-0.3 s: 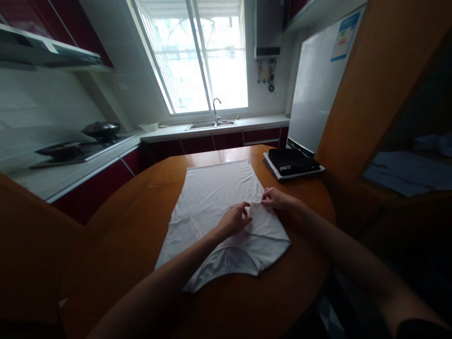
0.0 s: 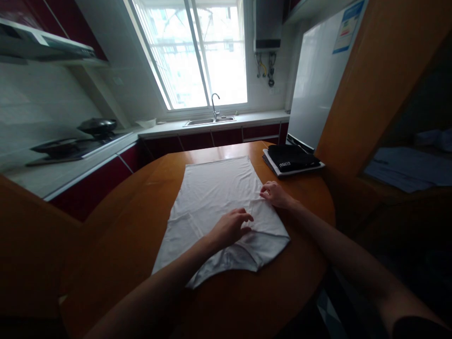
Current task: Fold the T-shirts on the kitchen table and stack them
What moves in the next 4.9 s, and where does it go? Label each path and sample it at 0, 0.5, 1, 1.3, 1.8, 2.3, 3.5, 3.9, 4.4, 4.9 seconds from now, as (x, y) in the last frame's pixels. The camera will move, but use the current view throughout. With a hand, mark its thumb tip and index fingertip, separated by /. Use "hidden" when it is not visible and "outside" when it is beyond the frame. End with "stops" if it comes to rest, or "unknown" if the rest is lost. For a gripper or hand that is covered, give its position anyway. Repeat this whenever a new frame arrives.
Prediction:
left hand: (250, 228)/(254, 223) (247, 228)/(247, 235) (254, 230)/(258, 225) (294, 274)/(292, 240) (303, 285)/(295, 245) (303, 290)/(296, 247) (298, 273)/(296, 240) (261, 209)/(263, 198) (264, 212)/(263, 197) (259, 199)/(254, 186)
right hand: (260, 195)/(261, 196) (258, 200)/(261, 201) (259, 196)/(261, 198) (261, 191)/(262, 193) (268, 187)/(264, 187) (264, 190)/(261, 183) (269, 186)/(267, 186) (265, 191)/(262, 186) (264, 192)/(263, 183) (264, 192)/(266, 182)

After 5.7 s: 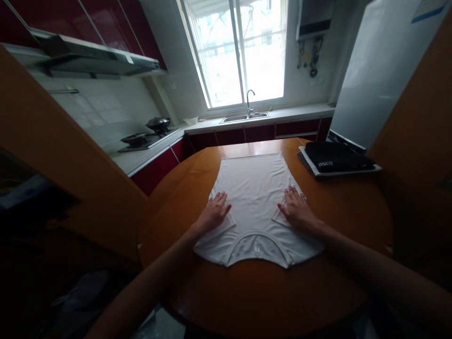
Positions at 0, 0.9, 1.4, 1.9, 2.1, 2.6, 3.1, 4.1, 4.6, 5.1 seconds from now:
white T-shirt: (254, 199) (254, 199) (250, 202) (250, 204) (250, 209) (251, 202) (252, 201) (252, 187) stops
left hand: (230, 205)/(229, 194) (210, 255)/(218, 248) (203, 257)/(210, 258) (199, 263)/(206, 266) (197, 270)/(204, 275) (207, 221)/(208, 223) (211, 224)/(212, 221) (219, 186)/(217, 186) (219, 183)/(218, 182) (223, 185)/(225, 180)
right hand: (279, 204)/(284, 190) (305, 241)/(299, 236) (309, 255)/(307, 257) (317, 259)/(311, 263) (324, 264)/(318, 269) (303, 214)/(305, 220) (300, 213)/(304, 220) (285, 177)/(286, 179) (284, 174)/(285, 176) (282, 174)/(281, 174)

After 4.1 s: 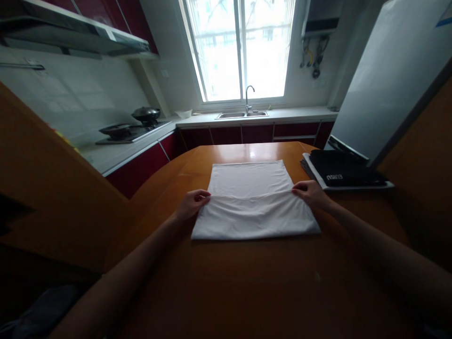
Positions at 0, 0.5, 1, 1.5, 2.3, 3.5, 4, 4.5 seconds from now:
left hand: (213, 199)/(211, 196) (213, 193)/(211, 192) (217, 196)/(220, 189) (237, 215)/(238, 200) (226, 189)/(226, 190) (246, 205)/(243, 194) (224, 204)/(224, 194) (199, 235)/(208, 229)
right hand: (291, 191)/(291, 192) (289, 186)/(289, 188) (286, 187)/(285, 185) (268, 208)/(269, 193) (271, 184)/(272, 186) (282, 191)/(283, 181) (286, 202)/(283, 190) (311, 229)/(303, 224)

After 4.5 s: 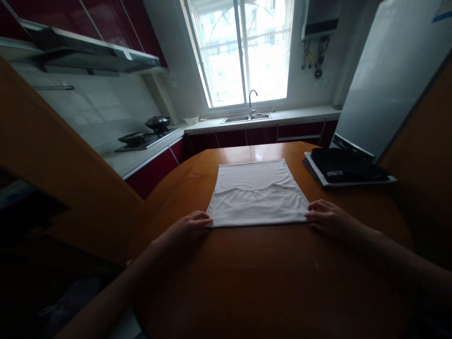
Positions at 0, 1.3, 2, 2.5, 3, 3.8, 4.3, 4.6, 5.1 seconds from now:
white T-shirt: (256, 193) (253, 244) (253, 210) (253, 207) (253, 207) (248, 189) (247, 179) (254, 211) (250, 214)
left hand: (207, 228)/(215, 222) (168, 271)/(181, 268) (209, 191)/(209, 192) (214, 192)/(212, 194) (215, 192)/(213, 194) (201, 182)/(198, 182) (180, 177)/(179, 169) (186, 189)/(188, 186) (211, 198)/(208, 193)
right hand: (311, 222)/(304, 218) (364, 261)/(354, 254) (296, 179)/(293, 181) (291, 179)/(289, 181) (286, 182)/(288, 183) (292, 167)/(295, 166) (323, 156)/(325, 151) (311, 168)/(309, 166) (282, 186)/(285, 183)

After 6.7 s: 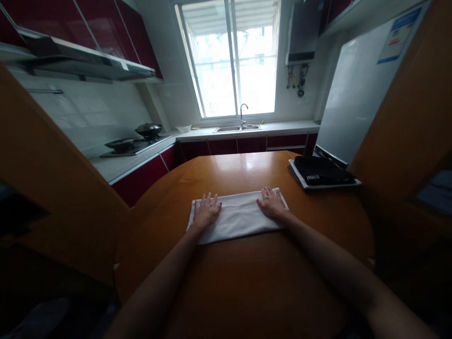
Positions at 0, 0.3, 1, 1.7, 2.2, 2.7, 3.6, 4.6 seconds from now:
white T-shirt: (239, 215) (239, 215) (239, 215) (239, 215) (240, 214) (242, 214) (230, 218) (214, 216)
left hand: (221, 203)/(217, 195) (224, 202)/(220, 194) (236, 210)/(234, 199) (234, 207)/(231, 198) (228, 205)/(224, 197) (242, 213)/(241, 203) (233, 192)/(234, 184) (214, 199)/(209, 185)
right hand: (258, 200)/(263, 190) (255, 198)/(259, 186) (247, 205)/(251, 192) (258, 198)/(262, 188) (278, 196)/(282, 199) (274, 199)/(280, 199) (237, 189)/(240, 179) (236, 234)/(225, 213)

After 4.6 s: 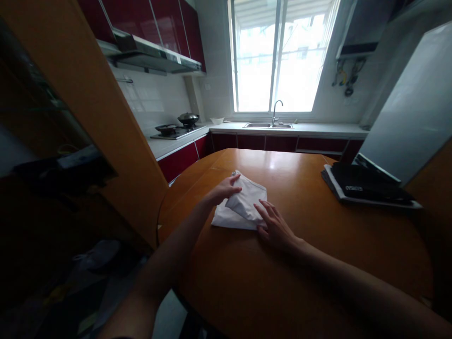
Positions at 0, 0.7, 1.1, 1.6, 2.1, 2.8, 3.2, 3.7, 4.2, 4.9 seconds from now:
left hand: (244, 189)/(240, 175) (230, 204)/(228, 189) (225, 202)/(224, 190) (216, 225)/(222, 221) (221, 204)/(225, 203) (231, 196)/(230, 188) (231, 197)/(230, 188) (230, 196)/(229, 188) (228, 192)/(228, 186) (225, 199)/(221, 200)
right hand: (261, 226)/(254, 204) (259, 225)/(248, 220) (245, 233)/(236, 222) (250, 231)/(246, 227) (250, 220)/(249, 223) (249, 195)/(254, 185) (243, 209)/(245, 197) (226, 237)/(226, 216) (224, 239)/(220, 225) (259, 210)/(262, 210)

